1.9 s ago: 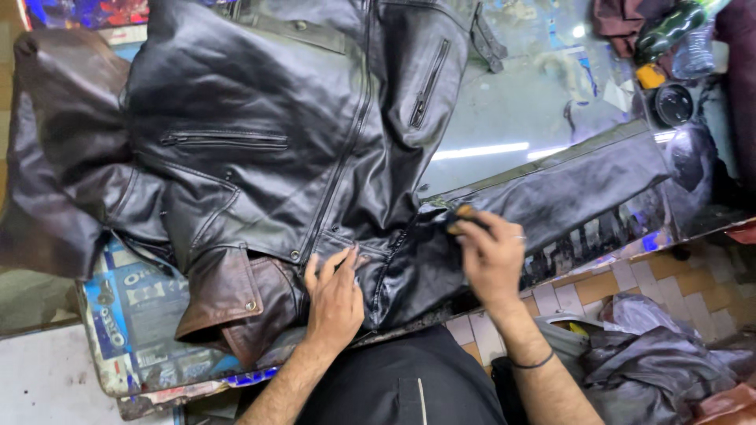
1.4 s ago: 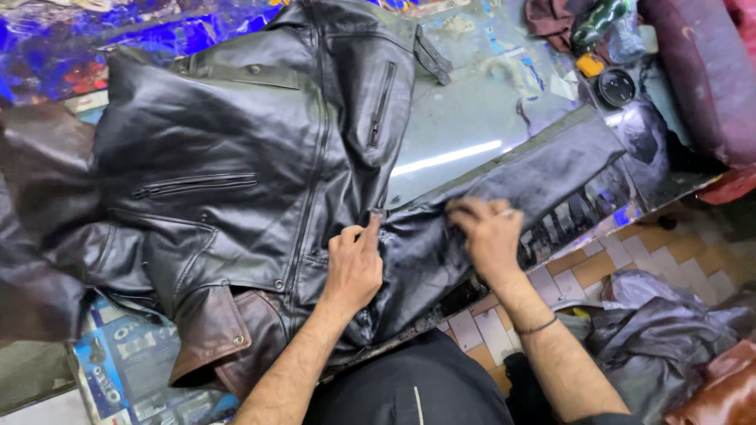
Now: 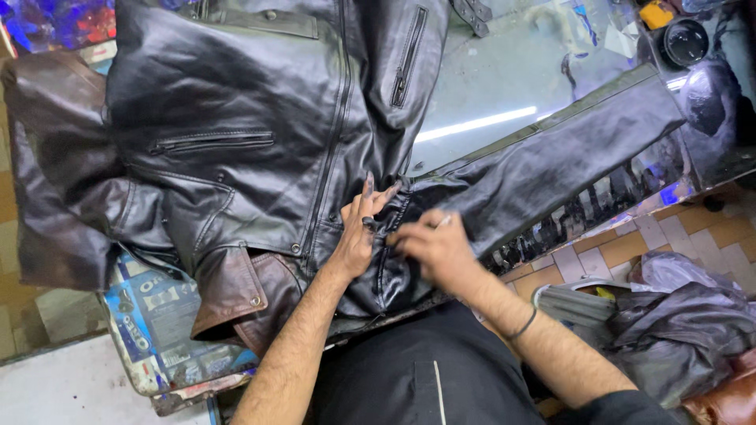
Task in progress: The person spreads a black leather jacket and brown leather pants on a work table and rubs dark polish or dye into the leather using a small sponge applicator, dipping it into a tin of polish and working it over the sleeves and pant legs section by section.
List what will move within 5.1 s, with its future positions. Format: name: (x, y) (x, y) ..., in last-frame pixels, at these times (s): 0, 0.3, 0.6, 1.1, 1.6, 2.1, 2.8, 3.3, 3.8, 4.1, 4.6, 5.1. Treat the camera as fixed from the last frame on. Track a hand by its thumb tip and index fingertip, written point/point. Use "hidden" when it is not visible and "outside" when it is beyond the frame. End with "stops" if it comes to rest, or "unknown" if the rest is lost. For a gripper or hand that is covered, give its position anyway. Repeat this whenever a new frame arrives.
black-stained yellow sponge applicator: (396, 240) (454, 245) (451, 244) (414, 242) (450, 233) (397, 238) (490, 229) (459, 161) (465, 178) (578, 132) (630, 112) hidden
left hand: (372, 219)/(380, 177) (382, 231)/(377, 179) (385, 240)/(383, 186) (382, 239)/(381, 188) (381, 238)/(379, 188) (355, 217)/(356, 168) (367, 234)/(365, 184) (377, 250)/(373, 206) (317, 260)/(316, 218) (281, 262)/(297, 232) (292, 277)/(287, 245) (312, 324)/(283, 316)
right hand: (415, 258)/(400, 258) (473, 257)/(454, 251) (462, 261)/(449, 249) (440, 245)/(426, 240) (458, 245)/(447, 240) (411, 258)/(401, 255) (509, 241)/(496, 227) (457, 183)/(442, 179) (479, 198)/(463, 187) (585, 152)/(571, 142) (604, 117)/(628, 97) outside

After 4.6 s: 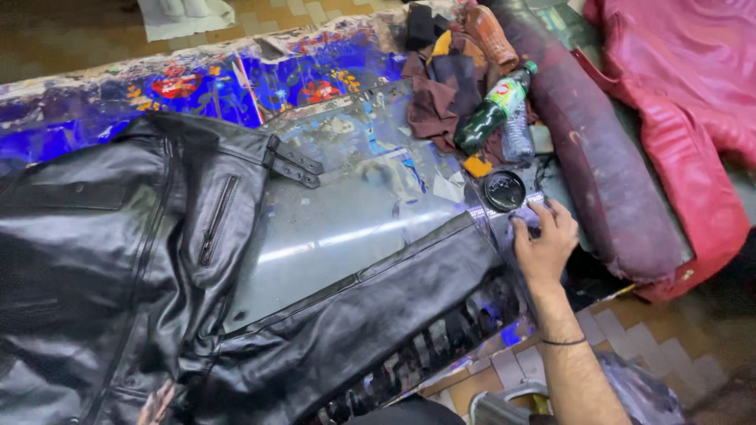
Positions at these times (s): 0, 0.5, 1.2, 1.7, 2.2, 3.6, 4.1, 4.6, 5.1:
black and brown leather jacket: (112, 295) (112, 295) (79, 311) (95, 291) (134, 272) (112, 260) (224, 108) (19, 124) (129, 245)
black-stained yellow sponge applicator: (532, 218) hidden hidden hidden hidden hidden hidden hidden (559, 226)
maroon cloth rag: (430, 110) (391, 120) (364, 128) (351, 123) hidden hidden hidden (432, 106) (432, 106)
left hand: (206, 389)/(208, 351) outside outside (89, 393)/(114, 383) (159, 350)/(186, 342) (193, 315)/(204, 311) (65, 42)/(70, 29) outside outside
right hand: (512, 222)/(528, 206) (402, 116)/(409, 109) (377, 105)/(380, 99) (349, 100)/(346, 74) (241, 212)/(205, 194) unknown

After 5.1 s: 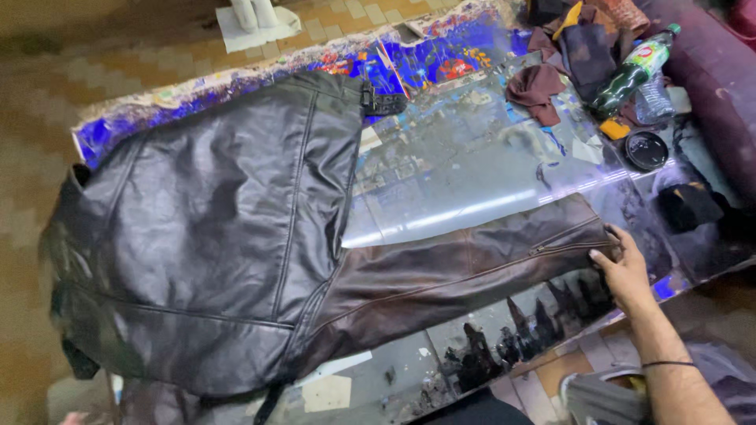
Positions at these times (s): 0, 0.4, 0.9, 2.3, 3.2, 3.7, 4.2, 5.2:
black and brown leather jacket: (242, 242) (252, 227) (230, 247) (280, 244) stops
left hand: (143, 386)/(131, 354) (308, 357)/(298, 324) (277, 330)/(275, 308) (396, 316)/(383, 285) (434, 329)/(411, 285) (508, 281)/(505, 274) (516, 293)/(506, 291) (489, 311)/(481, 285)
right hand: (590, 250)/(606, 218) (593, 224)/(595, 209) (552, 222)/(542, 230) (442, 314)/(426, 266) (595, 242)/(600, 219) (557, 276)/(556, 264) (529, 270)/(520, 243) (565, 282)/(558, 272)

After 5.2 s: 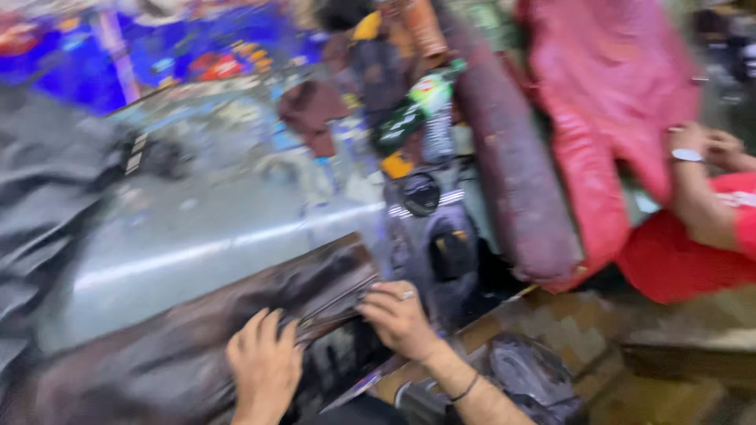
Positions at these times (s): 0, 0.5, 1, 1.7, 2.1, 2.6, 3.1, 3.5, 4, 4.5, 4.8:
black-stained yellow sponge applicator: (451, 251) (451, 251) (451, 251) (451, 251) (451, 251) (451, 251) (451, 251) (451, 251) (451, 251) (447, 250) (453, 204)
right hand: (372, 318)/(362, 309) (352, 298)/(334, 291) (325, 279)/(310, 270) (329, 338)/(331, 301) (328, 347)/(332, 304) (354, 294)/(352, 275) (350, 290)/(344, 263) (344, 290)/(340, 257) (342, 289)/(341, 257) (442, 264)/(455, 243) (446, 220)/(449, 197)

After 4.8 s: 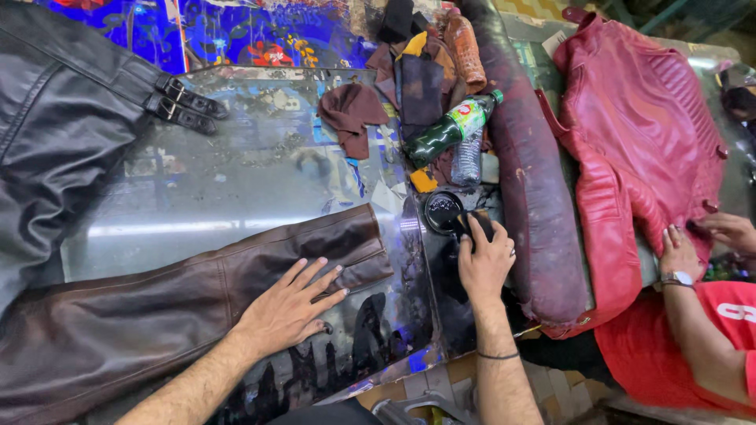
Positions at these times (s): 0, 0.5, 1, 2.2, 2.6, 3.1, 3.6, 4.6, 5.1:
black and brown leather jacket: (41, 189) (41, 189) (41, 189) (99, 170) (114, 172) (100, 173) (103, 173) (73, 185) (44, 184)
black-stained yellow sponge applicator: (475, 227) (470, 258) (469, 269) (465, 287) (468, 293) (407, 286) (417, 284) (422, 281) (464, 297)
left hand: (324, 332)/(344, 289) (326, 332)/(348, 289) (327, 324)/(350, 284) (386, 252)/(389, 229) (390, 260)/(393, 240) (394, 270)/(402, 250) (398, 275)/(403, 254) (396, 271)/(404, 252) (396, 272)/(403, 259)
right hand: (465, 241)/(473, 219) (469, 272)/(472, 252) (474, 284)/(472, 264) (461, 296)/(472, 284) (460, 302)/(472, 289) (406, 299)/(413, 288) (400, 295)/(404, 288) (411, 290)/(417, 283) (455, 300)/(467, 289)

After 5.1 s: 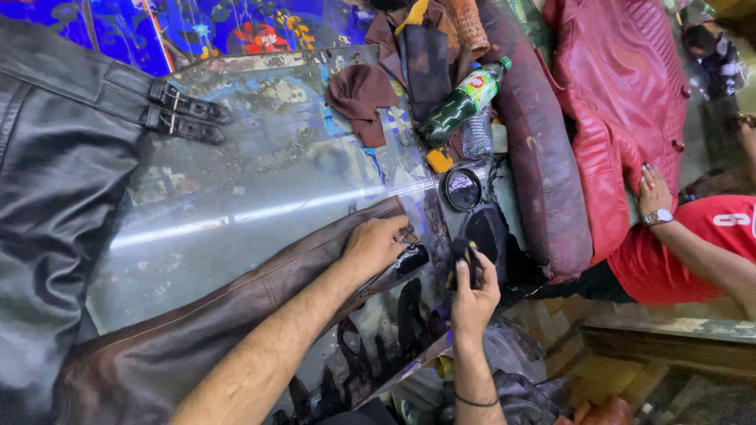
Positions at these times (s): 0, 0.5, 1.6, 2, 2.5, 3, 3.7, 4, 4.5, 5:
black and brown leather jacket: (53, 230) outside stops
black-stained yellow sponge applicator: (467, 257) (430, 270) (386, 285) (372, 299) (386, 290) (381, 281) (362, 289) (366, 293) (371, 296) (372, 294)
left hand: (402, 244)/(407, 230) (369, 279)/(386, 250) (365, 273)/(366, 244) (367, 278)/(370, 249) (364, 277)/(372, 252) (337, 302)/(338, 292) (317, 301)/(315, 295) (325, 304)/(320, 301) (333, 305)/(331, 300) (334, 305)/(332, 298)
right hand: (462, 262)/(472, 250) (427, 282)/(438, 266) (380, 297)/(381, 287) (376, 307)/(374, 297) (385, 306)/(387, 292) (376, 294)/(380, 282) (352, 293)/(358, 284) (352, 297)/(358, 289) (361, 297)/(373, 285) (358, 297)/(372, 282)

